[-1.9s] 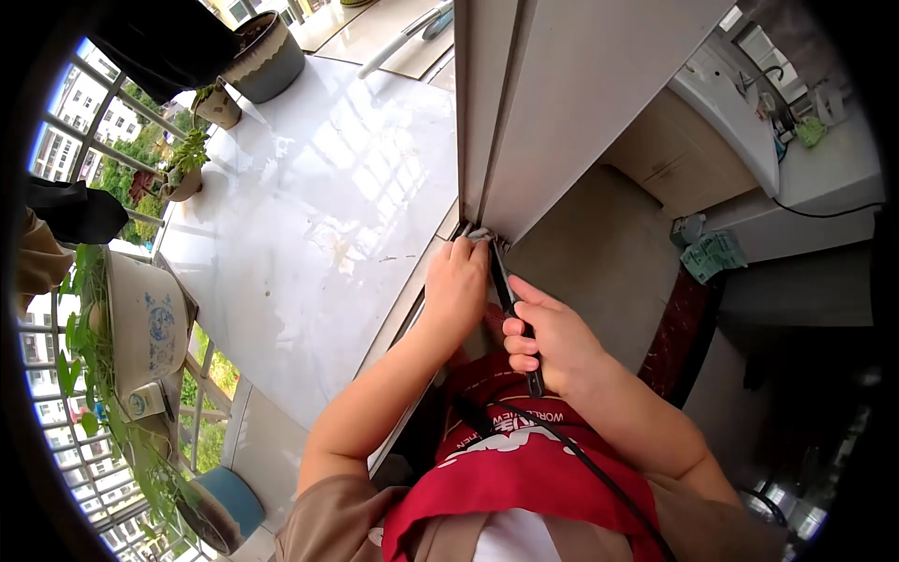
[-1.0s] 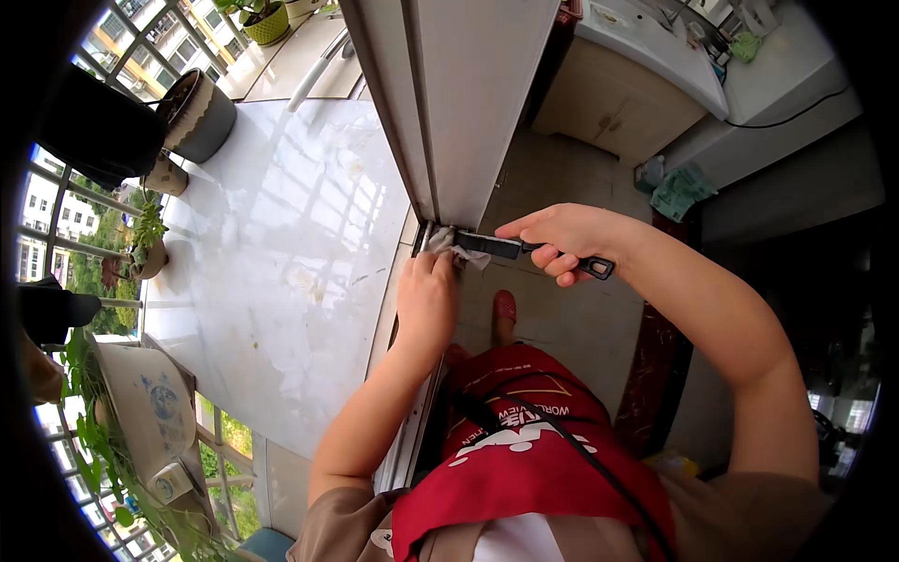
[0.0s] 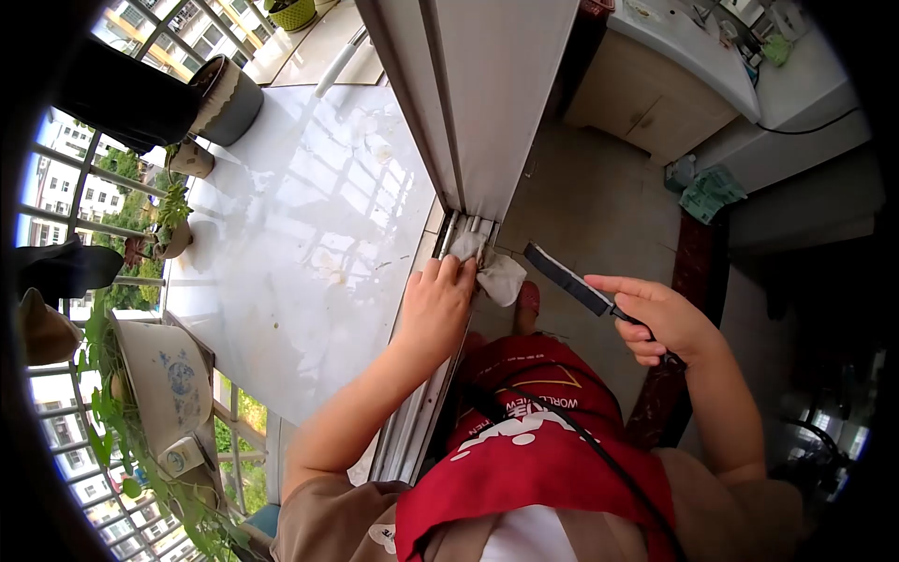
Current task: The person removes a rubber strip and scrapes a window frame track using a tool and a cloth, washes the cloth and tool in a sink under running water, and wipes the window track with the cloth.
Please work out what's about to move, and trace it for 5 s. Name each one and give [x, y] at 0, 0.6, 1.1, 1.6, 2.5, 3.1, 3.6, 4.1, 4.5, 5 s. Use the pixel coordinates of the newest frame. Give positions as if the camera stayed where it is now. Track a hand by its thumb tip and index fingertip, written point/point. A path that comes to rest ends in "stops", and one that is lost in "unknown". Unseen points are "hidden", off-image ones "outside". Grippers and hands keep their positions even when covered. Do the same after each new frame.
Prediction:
black crevice brush: [604, 305] [622, 328] [604, 329] [579, 360] [635, 292] [795, 208] [778, 124] [693, 9] [681, 8] [699, 69]
small grayish-white cloth: [486, 264] [413, 307] [455, 306] [449, 310] [507, 346] [741, 105] [724, 54] [706, 53] [703, 55] [695, 72]
left hand: [454, 294]/[470, 259] [394, 308]/[402, 295] [439, 349]/[449, 332] [432, 347]/[432, 339] [484, 362]/[514, 324] [735, 101]/[742, 104] [719, 51]/[726, 55] [700, 46]/[706, 50] [697, 43]/[702, 54] [691, 64]/[693, 69]
right hand: [622, 300]/[591, 287] [641, 320]/[612, 302] [619, 322]/[590, 305] [595, 359]/[564, 339] [657, 310]/[635, 290] [798, 228]/[790, 218] [780, 133]/[775, 129] [701, 16]/[700, 18] [691, 16]/[690, 17] [695, 64]/[693, 68]

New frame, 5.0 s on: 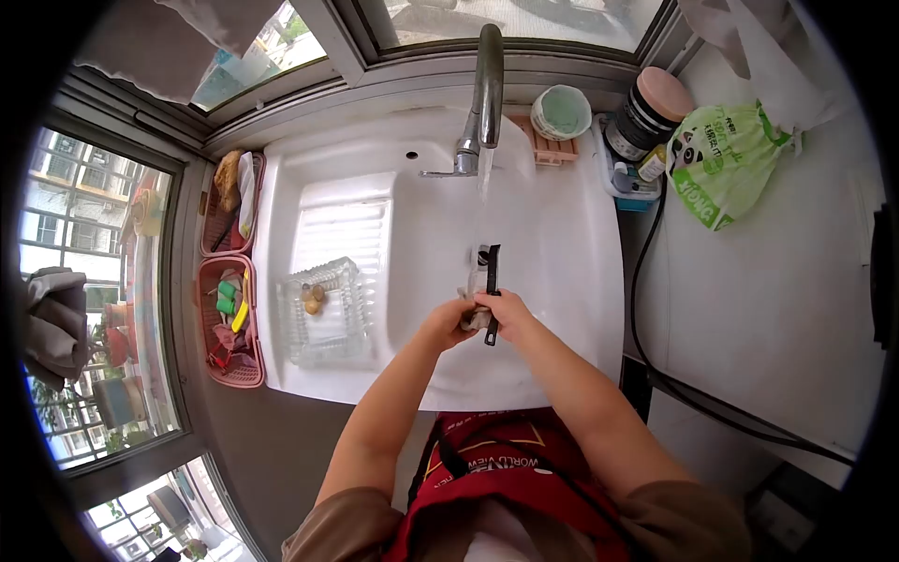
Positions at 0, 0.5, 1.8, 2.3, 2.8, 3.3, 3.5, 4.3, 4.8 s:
black crevice brush: [493, 289] [488, 291] [500, 290] [482, 304] [511, 283] [522, 260] [516, 229] outside outside
small grayish-white cloth: [475, 318] [464, 314] [474, 305] [463, 309] [478, 296] [413, 485] [396, 530] outside outside
chrome faucet lever: [440, 174] [440, 174] [440, 174] [440, 174] [440, 159] [479, 166] [479, 166] hidden hidden
left hand: [467, 299]/[477, 299] [451, 292]/[464, 303] [473, 282]/[483, 289] [461, 293]/[461, 298] [436, 143]/[436, 146] [461, 331]/[451, 315] [411, 403]/[408, 396] outside outside
right hand: [479, 291]/[479, 292] [471, 289]/[475, 287] [477, 291]/[475, 289] [468, 279]/[452, 286] [473, 279]/[469, 279] [516, 279]/[541, 293] [521, 245]/[539, 249] outside outside

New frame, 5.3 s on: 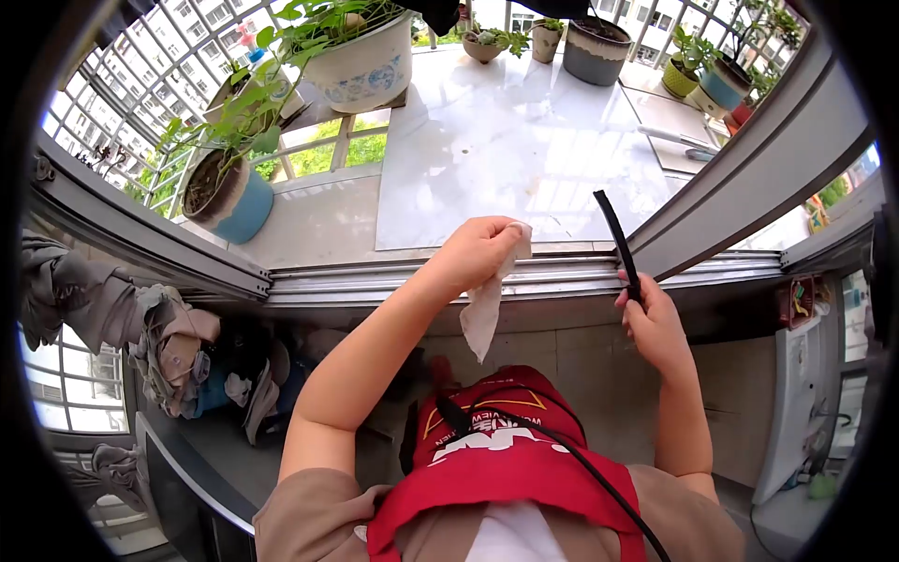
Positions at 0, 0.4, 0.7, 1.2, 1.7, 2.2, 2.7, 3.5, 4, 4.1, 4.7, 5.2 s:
black crevice brush: [627, 259] [622, 307] [602, 309] [503, 305] [564, 323] [619, 343] [599, 328] [650, 347] [628, 332] [622, 322] [573, 311] [458, 317]
small grayish-white cloth: [487, 302] [575, 286] [569, 275] [447, 290] [487, 293] [480, 297] [393, 287] [613, 280] [577, 286] [568, 286] [502, 290] [394, 294]
left hand: [520, 229]/[528, 240] [568, 249]/[572, 239] [525, 293]/[535, 278] [424, 295]/[418, 289] [479, 311]/[481, 292] [456, 307]/[460, 299] [383, 300]/[379, 296] [596, 286]/[608, 278] [567, 300]/[570, 297] [561, 302]/[565, 297] [482, 304]/[487, 300] [400, 310]/[403, 301]
right hand: [627, 299]/[621, 274] [652, 344]/[642, 314] [635, 330]/[619, 311] [552, 306]/[523, 298] [595, 336]/[579, 319] [640, 367]/[634, 342] [626, 351]/[622, 329] [652, 380]/[661, 357] [648, 353]/[643, 335] [645, 340]/[641, 323] [588, 322]/[610, 322] [489, 326]/[512, 325]

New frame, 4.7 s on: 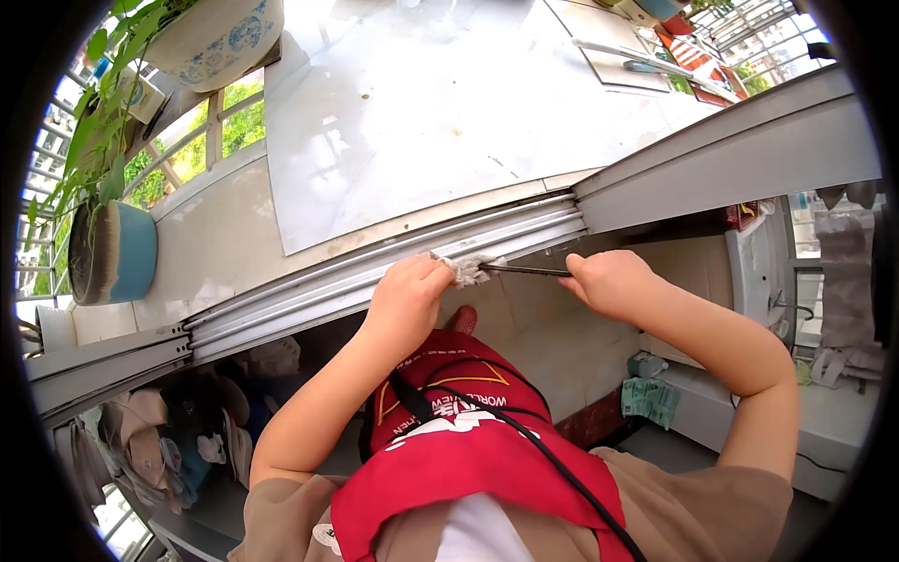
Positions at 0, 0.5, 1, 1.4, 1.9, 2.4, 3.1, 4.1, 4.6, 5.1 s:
black crevice brush: [545, 271] [414, 309] [538, 269] [433, 304] [629, 330] [604, 285] [529, 290] [562, 299] [582, 305] [578, 310]
small grayish-white cloth: [462, 268] [332, 308] [479, 271] [352, 302] [581, 240] [379, 300] [255, 335] [442, 270] [373, 269] [308, 283]
left hand: [441, 290]/[447, 286] [345, 324]/[346, 315] [445, 288]/[449, 280] [355, 313]/[357, 302] [560, 263]/[567, 245] [357, 325]/[359, 309] [281, 339]/[278, 329] [421, 291]/[422, 280] [393, 273]/[385, 262] [315, 290]/[303, 274]
right hand: [566, 283]/[589, 277] [455, 312]/[479, 302] [542, 286]/[571, 282] [472, 310]/[499, 312] [625, 346]/[628, 362] [597, 297]/[613, 315] [527, 312]/[546, 325] [555, 322]/[574, 334] [576, 327]/[593, 338] [570, 332]/[587, 339]

